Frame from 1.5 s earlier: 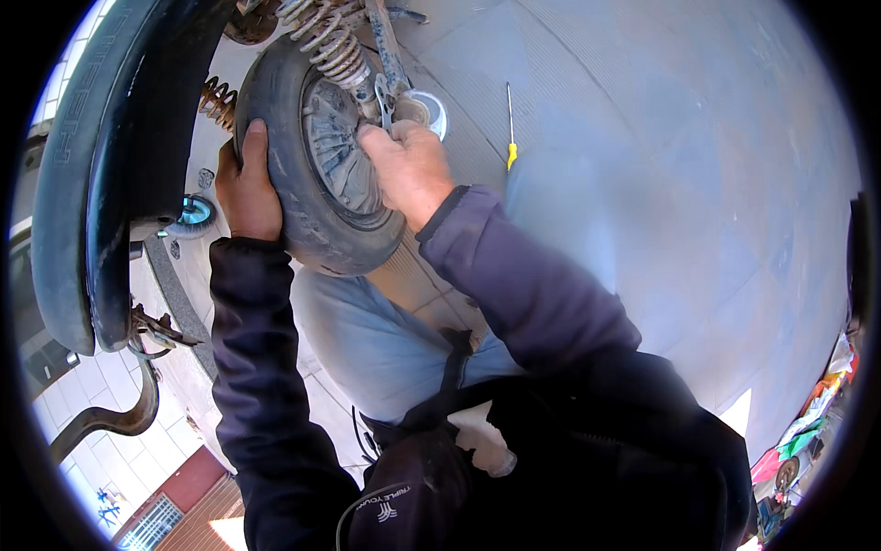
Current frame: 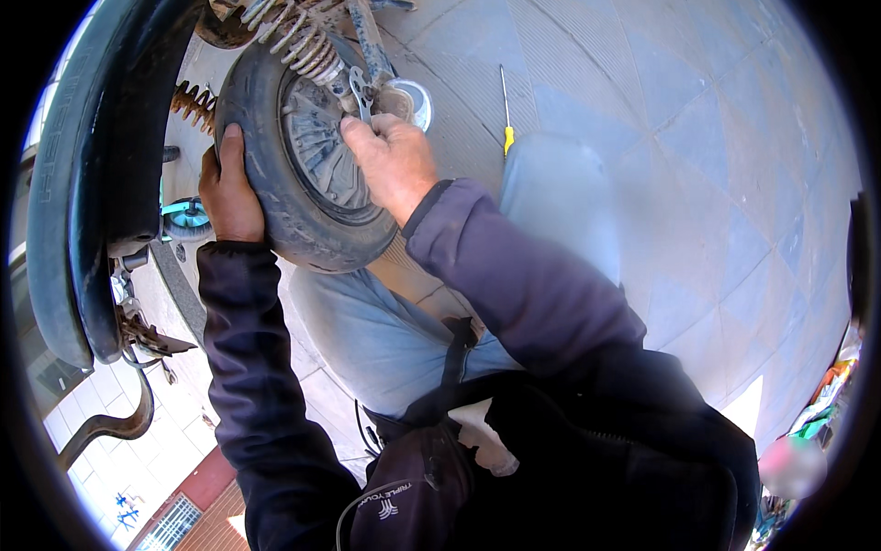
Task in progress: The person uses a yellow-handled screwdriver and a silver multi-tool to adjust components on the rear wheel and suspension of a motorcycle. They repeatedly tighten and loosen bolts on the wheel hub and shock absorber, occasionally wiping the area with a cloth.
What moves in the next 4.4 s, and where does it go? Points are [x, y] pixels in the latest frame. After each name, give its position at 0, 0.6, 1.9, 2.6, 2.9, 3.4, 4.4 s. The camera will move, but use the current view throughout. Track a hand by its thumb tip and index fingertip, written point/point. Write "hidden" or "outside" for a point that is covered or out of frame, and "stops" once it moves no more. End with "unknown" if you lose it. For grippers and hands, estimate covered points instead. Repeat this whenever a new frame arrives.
flat silver multi-tool wrench: [362, 95] [360, 97] [368, 92] [362, 95] [362, 95] [363, 91] [459, 26]
right hand: [351, 122]/[359, 140] [353, 121]/[364, 137] [356, 117]/[364, 139] [356, 121]/[362, 143] [355, 121]/[361, 143] [358, 124]/[361, 146] [451, 54]/[473, 59]

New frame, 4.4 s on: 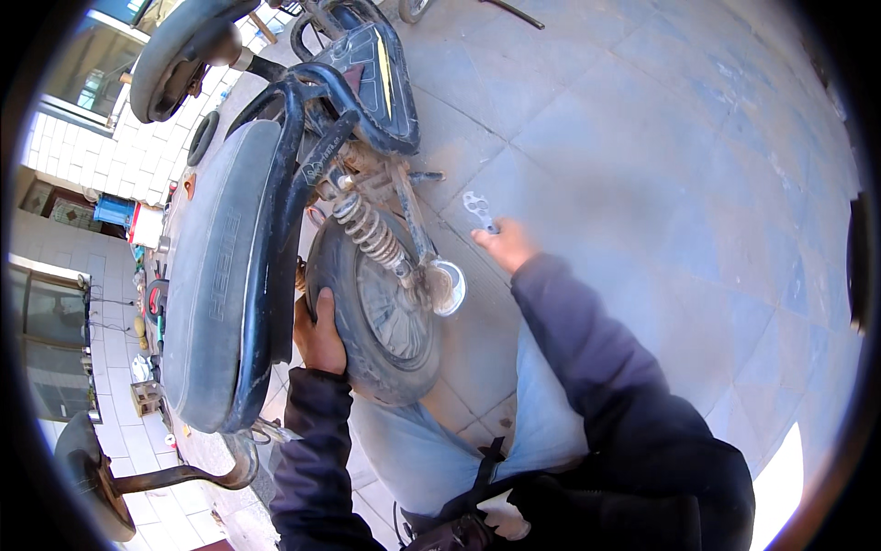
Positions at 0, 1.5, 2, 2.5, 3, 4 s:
flat silver multi-tool wrench: [482, 212] hidden [531, 232] stops
maroon cloth: [354, 79] hidden [501, 126] [529, 297] [451, 385] [429, 366]
right hand: [477, 233]/[494, 233] [369, 72]/[370, 72] [529, 101]/[506, 92] [527, 269]/[512, 272] [460, 329]/[458, 336] [418, 344]/[428, 327]

